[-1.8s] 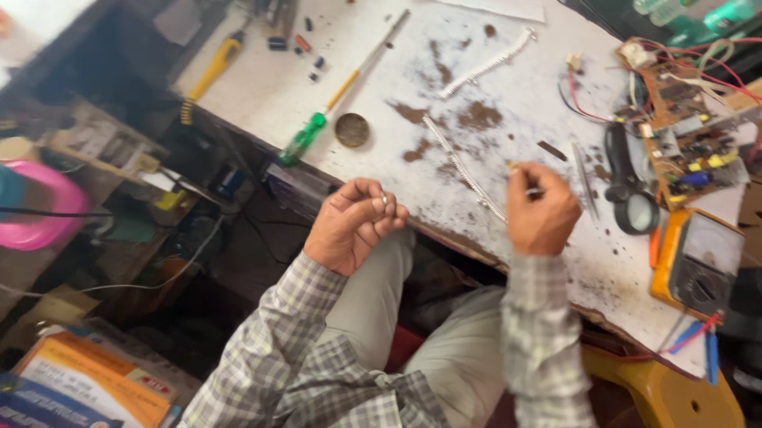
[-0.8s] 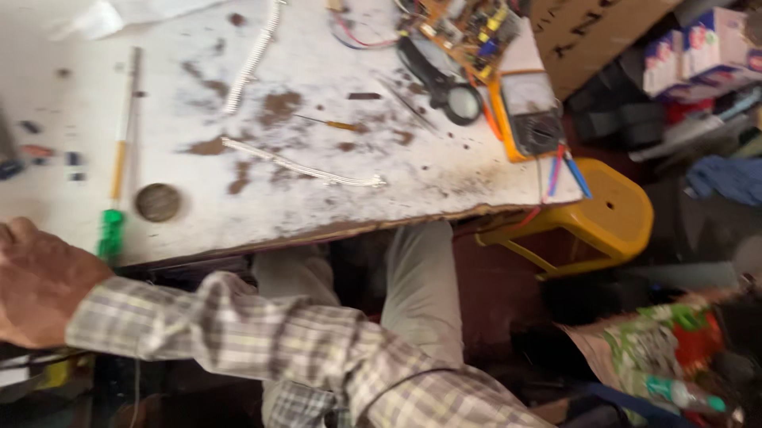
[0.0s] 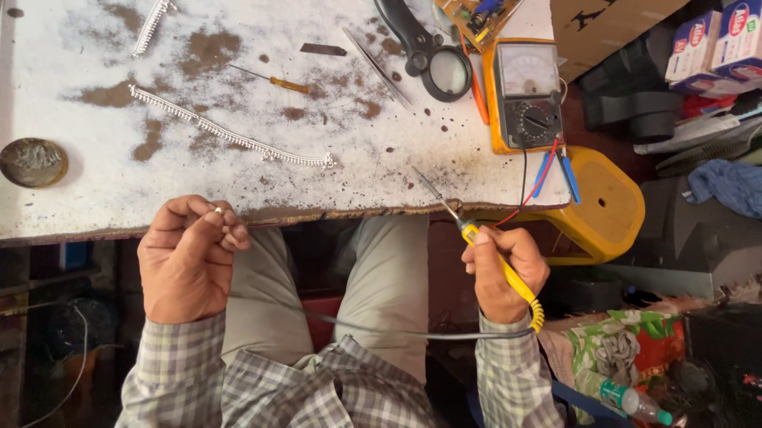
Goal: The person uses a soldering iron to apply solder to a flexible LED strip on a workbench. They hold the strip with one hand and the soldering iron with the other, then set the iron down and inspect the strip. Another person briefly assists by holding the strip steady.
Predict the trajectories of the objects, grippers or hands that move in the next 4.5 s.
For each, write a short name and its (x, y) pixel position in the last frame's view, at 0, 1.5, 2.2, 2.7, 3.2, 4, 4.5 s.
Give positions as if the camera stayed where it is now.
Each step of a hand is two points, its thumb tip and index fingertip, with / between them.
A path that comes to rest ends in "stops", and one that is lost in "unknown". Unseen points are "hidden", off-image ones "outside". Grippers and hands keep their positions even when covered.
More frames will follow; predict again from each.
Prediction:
yellow soldering iron: (475, 235) (478, 243) (399, 256) (381, 248) (381, 250) (377, 258) (388, 253)
tiny silver bead piece: (219, 210) (210, 208) (248, 200) (248, 205) (247, 206) (250, 207) (238, 210)
left hand: (213, 216)/(209, 210) (205, 212)/(203, 206) (232, 207)/(232, 203) (229, 211)/(228, 207) (228, 211)/(227, 208) (230, 215)/(231, 209) (213, 218)/(218, 211)
right hand: (484, 236)/(483, 244) (486, 240)/(487, 241) (401, 261)/(406, 262) (381, 250)/(381, 252) (379, 252)/(380, 252) (371, 265)/(369, 254) (387, 262)/(388, 252)

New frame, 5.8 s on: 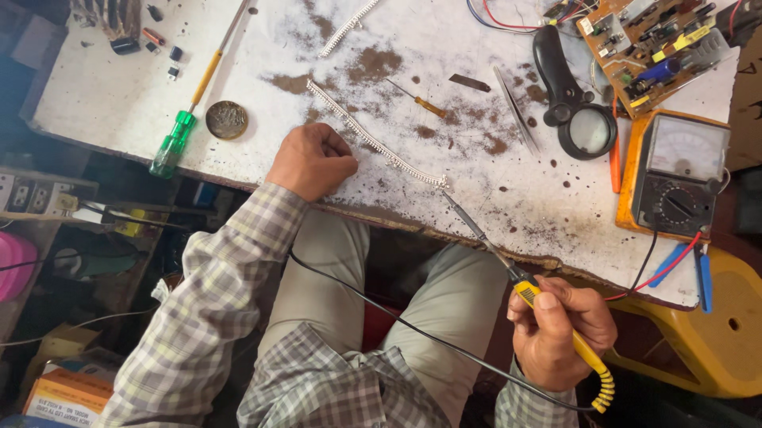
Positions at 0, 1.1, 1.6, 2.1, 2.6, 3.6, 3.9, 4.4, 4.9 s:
yellow soldering iron: (526, 289) (649, 347) (609, 332) (567, 309) (556, 298) (542, 277) (531, 269) (441, 206) (612, 252)
metal tweezers: (514, 109) hidden (293, 111) (299, 129) (304, 134) (292, 97) stops
tiny silver bead piece: hidden hidden (345, 160) (345, 160) (344, 155) (330, 111) (329, 111) (328, 109) (335, 113)
left hand: (349, 164)/(343, 161) (522, 113)/(512, 102) (293, 119)/(297, 121) (314, 146)/(301, 125) (319, 146)/(308, 128) (302, 102)/(291, 91) (301, 100)/(292, 91) (300, 99)/(289, 87) (319, 99)/(307, 92)
right hand: (547, 295)/(546, 299) (679, 366)/(661, 366) (635, 346)/(625, 356) (591, 321)/(580, 336) (580, 306)/(567, 318) (564, 281)/(554, 297) (551, 270)/(543, 287) (457, 210)/(460, 206) (634, 263)/(632, 266)

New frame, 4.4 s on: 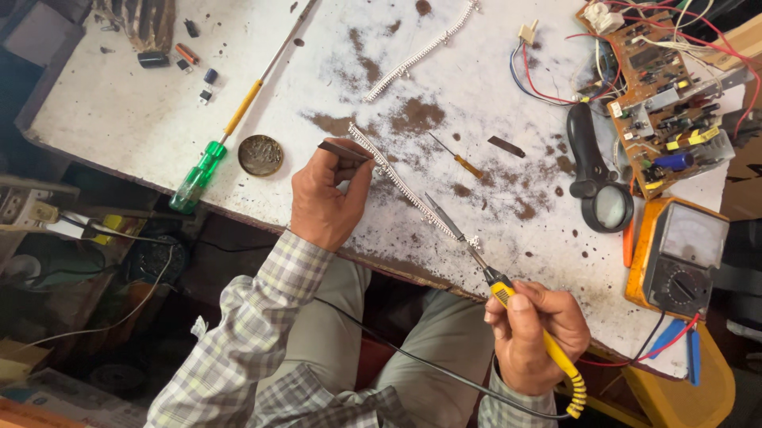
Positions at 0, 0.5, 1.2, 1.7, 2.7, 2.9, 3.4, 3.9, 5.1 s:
yellow soldering iron: (502, 291) (663, 357) (636, 385) (634, 385) (482, 210) (481, 196) (479, 197) (477, 195) (474, 194)
metal tweezers: (350, 153) (355, 154) (378, 162) (375, 161) (341, 149) stops
left hand: (370, 164)/(361, 151) (381, 161)/(372, 153) (388, 173)/(385, 168) (391, 170)/(385, 163) (360, 160)/(351, 147) stops
right hand: (520, 299)/(523, 294) (688, 373)/(684, 374) (648, 393)/(651, 390) (646, 391)/(649, 390) (500, 206)/(501, 209) (499, 187)/(503, 194) (496, 191)/(500, 194) (495, 189)/(497, 191) (492, 187)/(494, 189)

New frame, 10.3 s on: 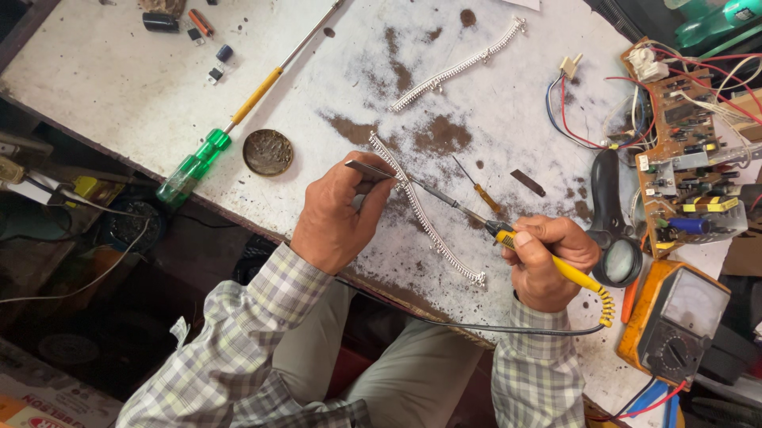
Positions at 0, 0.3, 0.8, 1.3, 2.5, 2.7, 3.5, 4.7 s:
yellow soldering iron: (505, 237) (507, 238) (510, 238) (511, 238) (225, 265) (7, 156) (283, 307) (484, 202)
metal tweezers: (371, 170) (371, 170) (371, 169) (371, 169) (195, 330) (42, 375) (84, 308) (381, 199)
left hand: (390, 184)/(384, 166) (389, 184)/(384, 167) (390, 183)/(384, 166) (391, 184)/(385, 165) (224, 348)/(222, 334) (79, 384)/(74, 370) (135, 310)/(125, 294) (379, 202)/(364, 196)
right hand: (528, 233)/(528, 239) (529, 236)/(530, 241) (532, 236)/(535, 242) (533, 237)/(536, 241) (163, 324)/(161, 312) outside (262, 359)/(262, 332) (446, 229)/(462, 219)

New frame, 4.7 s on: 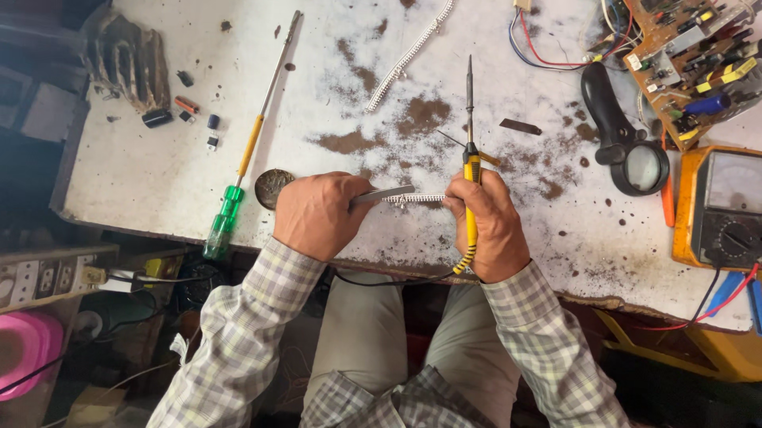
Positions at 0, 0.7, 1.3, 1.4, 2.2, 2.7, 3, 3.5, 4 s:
yellow soldering iron: (472, 164) (445, 205) (99, 266) (36, 210) (97, 157) stops
silver chain strip: (429, 199) (428, 207) (428, 207) (428, 207) (431, 207) (450, 211) (451, 189) (429, 170) (435, 204)
metal tweezers: (379, 195) (305, 239) (94, 303) (48, 248) (290, 189) (329, 153) stops
left hand: (376, 199)/(362, 198) (337, 251)/(334, 231) (109, 340)/(124, 326) (38, 286)/(37, 286) (284, 234)/(275, 214) (390, 224)/(394, 204) (389, 214)/(391, 209) (387, 191)/(380, 189) (380, 220)/(357, 213)
right hand: (444, 201)/(452, 188) (410, 243)/(408, 218) (246, 350)/(222, 316) (277, 328)/(255, 300) (447, 238)/(454, 214) (469, 235)/(472, 226) (481, 211)/(481, 207) (451, 190)/(448, 183) (449, 215)/(454, 202)

